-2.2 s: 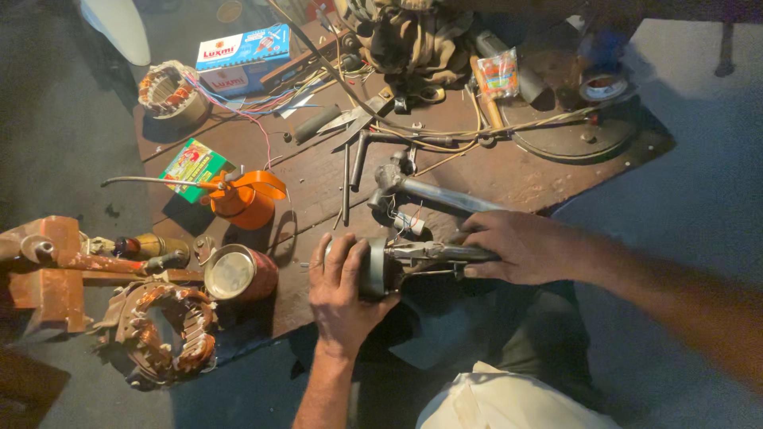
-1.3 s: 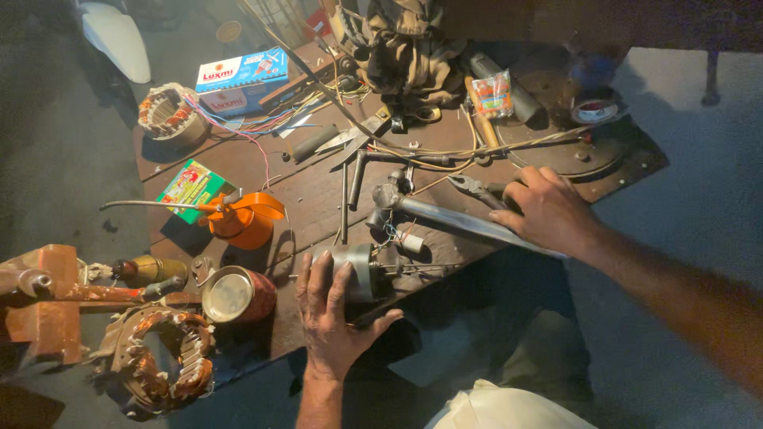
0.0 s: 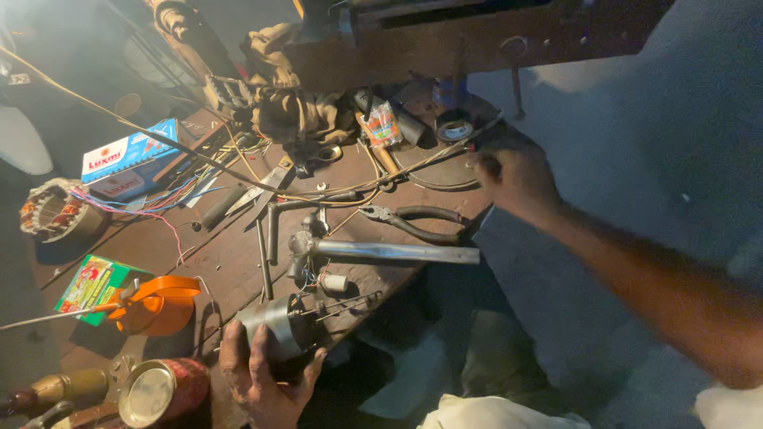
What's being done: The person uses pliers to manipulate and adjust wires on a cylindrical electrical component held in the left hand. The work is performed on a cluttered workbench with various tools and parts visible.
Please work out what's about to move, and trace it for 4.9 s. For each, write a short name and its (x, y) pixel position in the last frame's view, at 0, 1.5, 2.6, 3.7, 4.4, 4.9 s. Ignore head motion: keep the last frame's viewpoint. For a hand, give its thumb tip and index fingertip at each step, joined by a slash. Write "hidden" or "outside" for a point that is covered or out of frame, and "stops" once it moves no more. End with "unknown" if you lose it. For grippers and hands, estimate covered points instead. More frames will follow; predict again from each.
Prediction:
left hand: (320, 351)/(259, 328) (316, 352)/(261, 327) (326, 345)/(269, 326) (326, 340)/(273, 321) stops
right hand: (475, 164)/(479, 161) (412, 189)/(411, 182) (412, 180)/(414, 172) (343, 290)/(336, 274) (317, 312)/(316, 298) (311, 315)/(317, 302)

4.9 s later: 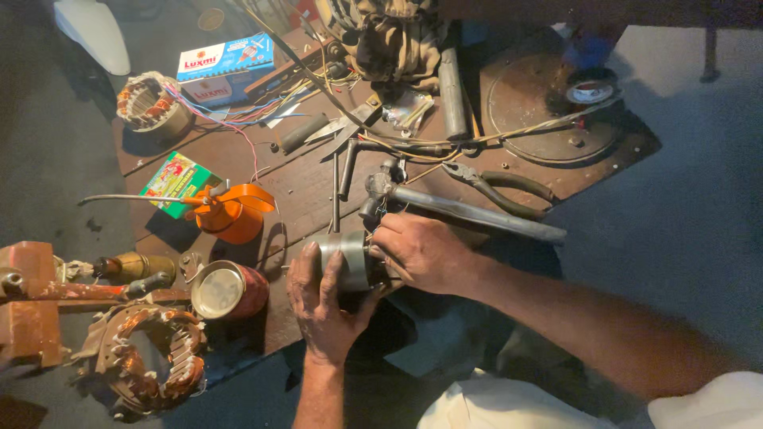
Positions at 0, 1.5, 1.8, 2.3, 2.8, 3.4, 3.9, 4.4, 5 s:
dark-handled pliers: (491, 185) (477, 182) (451, 200) (417, 243) (432, 212) (467, 186) stops
left hand: (379, 287)/(338, 254) (368, 265)/(336, 242) (366, 262)/(336, 241) (370, 259)/(336, 243) (385, 263)/(336, 237) (382, 268)/(338, 237) (371, 262)/(341, 234) stops
right hand: (374, 256)/(381, 246) (498, 209)/(501, 186) (467, 224)/(474, 202) (448, 259)/(443, 240) (466, 232)/(460, 208) (420, 242)/(420, 215) (438, 264)/(435, 243) (473, 256)/(439, 253) (439, 272)/(444, 249)

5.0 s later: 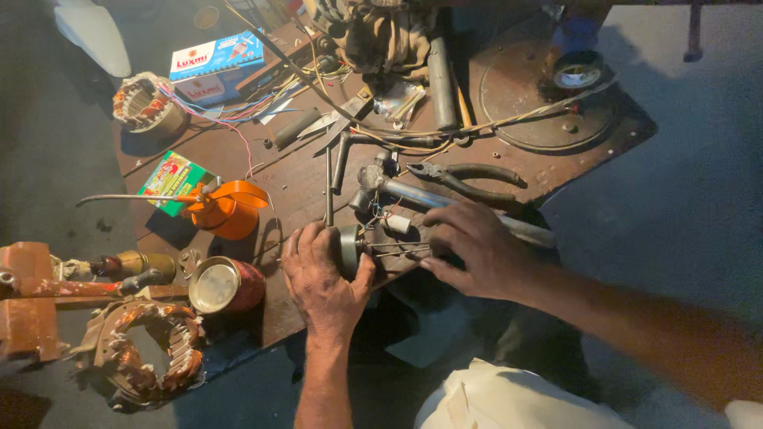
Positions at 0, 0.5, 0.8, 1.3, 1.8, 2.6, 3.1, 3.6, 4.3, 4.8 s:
dark-handled pliers: (463, 180) (463, 180) (463, 180) (449, 177) (415, 227) (407, 239) (402, 229) stops
right hand: (431, 267)/(435, 244) (363, 253)/(369, 241) (365, 255)/(370, 242) (474, 205)/(479, 185) (441, 247)/(451, 225) (445, 256)/(439, 237) (443, 245)/(428, 223) (443, 223)/(438, 202) (445, 238)/(435, 215) (446, 251)/(422, 223)

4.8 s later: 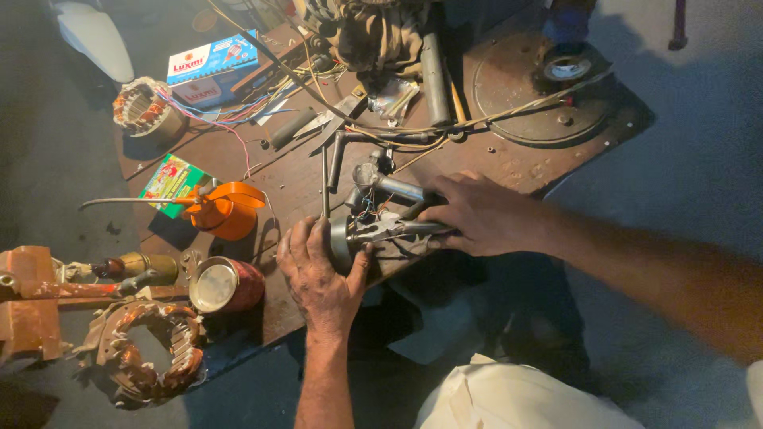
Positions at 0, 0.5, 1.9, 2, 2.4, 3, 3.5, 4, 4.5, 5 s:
dark-handled pliers: (398, 226) (402, 227) (401, 233) (401, 226) (403, 235) (446, 173) (406, 241) (404, 239) (401, 232) (410, 184)
left hand: (366, 250)/(325, 221) (364, 252)/(325, 221) (364, 254)/(328, 220) (363, 249)/(325, 218) (362, 254)/(326, 221) (359, 257)/(326, 229) (357, 264)/(326, 240) (357, 263)/(326, 239) (359, 259)/(328, 234) (357, 254)/(330, 225)
right hand: (445, 249)/(421, 221) (441, 239)/(427, 220) (443, 241)/(439, 220) (445, 231)/(440, 213) (436, 255)/(426, 232) (453, 199)/(460, 180) (439, 258)/(431, 229) (436, 254)/(433, 231) (450, 243)/(431, 218) (442, 210)/(439, 183)

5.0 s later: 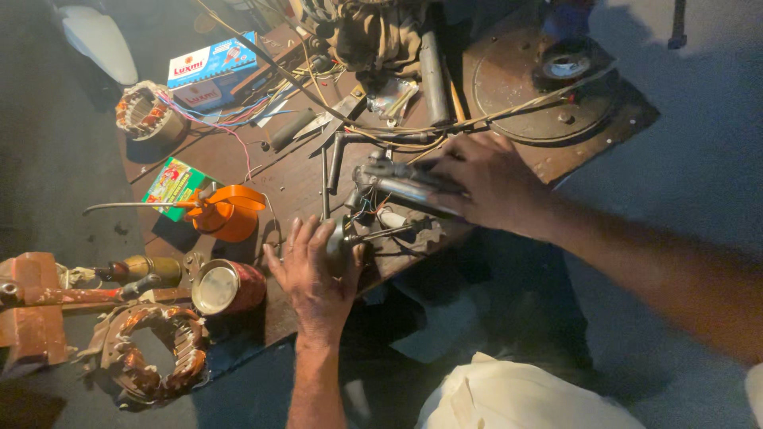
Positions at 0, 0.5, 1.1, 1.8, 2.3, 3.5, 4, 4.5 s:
dark-handled pliers: (409, 182) (438, 168) (431, 170) (441, 129) (400, 208) (401, 227) (395, 233) (403, 226)
left hand: (356, 253)/(328, 224) (372, 264)/(357, 233) (356, 242)/(353, 229) (357, 235)/(317, 200) (356, 238)/(314, 197) (357, 242)/(319, 209) stops
right hand: (441, 208)/(438, 181) (418, 226)/(414, 207) (448, 191)/(454, 178) (459, 159)/(460, 145) (431, 231)/(431, 210) (427, 247)/(422, 234) (442, 247)/(432, 230) (428, 250)/(421, 231)

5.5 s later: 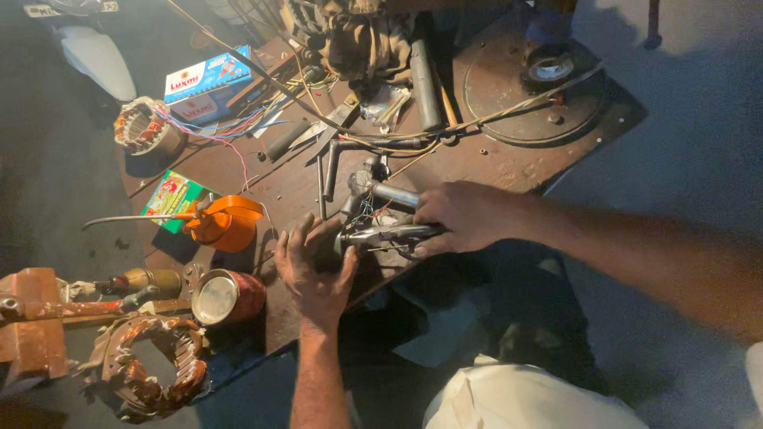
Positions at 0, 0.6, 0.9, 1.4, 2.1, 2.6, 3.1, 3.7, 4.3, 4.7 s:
dark-handled pliers: (391, 235) (391, 229) (390, 235) (390, 225) (423, 180) (448, 176) (448, 176) (433, 183) (413, 194) (394, 232)
left hand: (353, 248)/(313, 217) (351, 246)/(326, 220) (350, 248)/(313, 220) (354, 245)/(331, 220) (346, 254)/(353, 241) (355, 270)/(318, 219) (355, 266)/(314, 226) (352, 250)/(328, 226) stops
right hand: (424, 255)/(425, 231) (431, 250)/(417, 227) (424, 257)/(420, 234) (433, 239)/(421, 219) (437, 206)/(442, 185) (409, 227)/(406, 206) (404, 223)/(405, 205) (470, 202)/(451, 193) (432, 220)/(444, 196) (419, 253)/(426, 232)

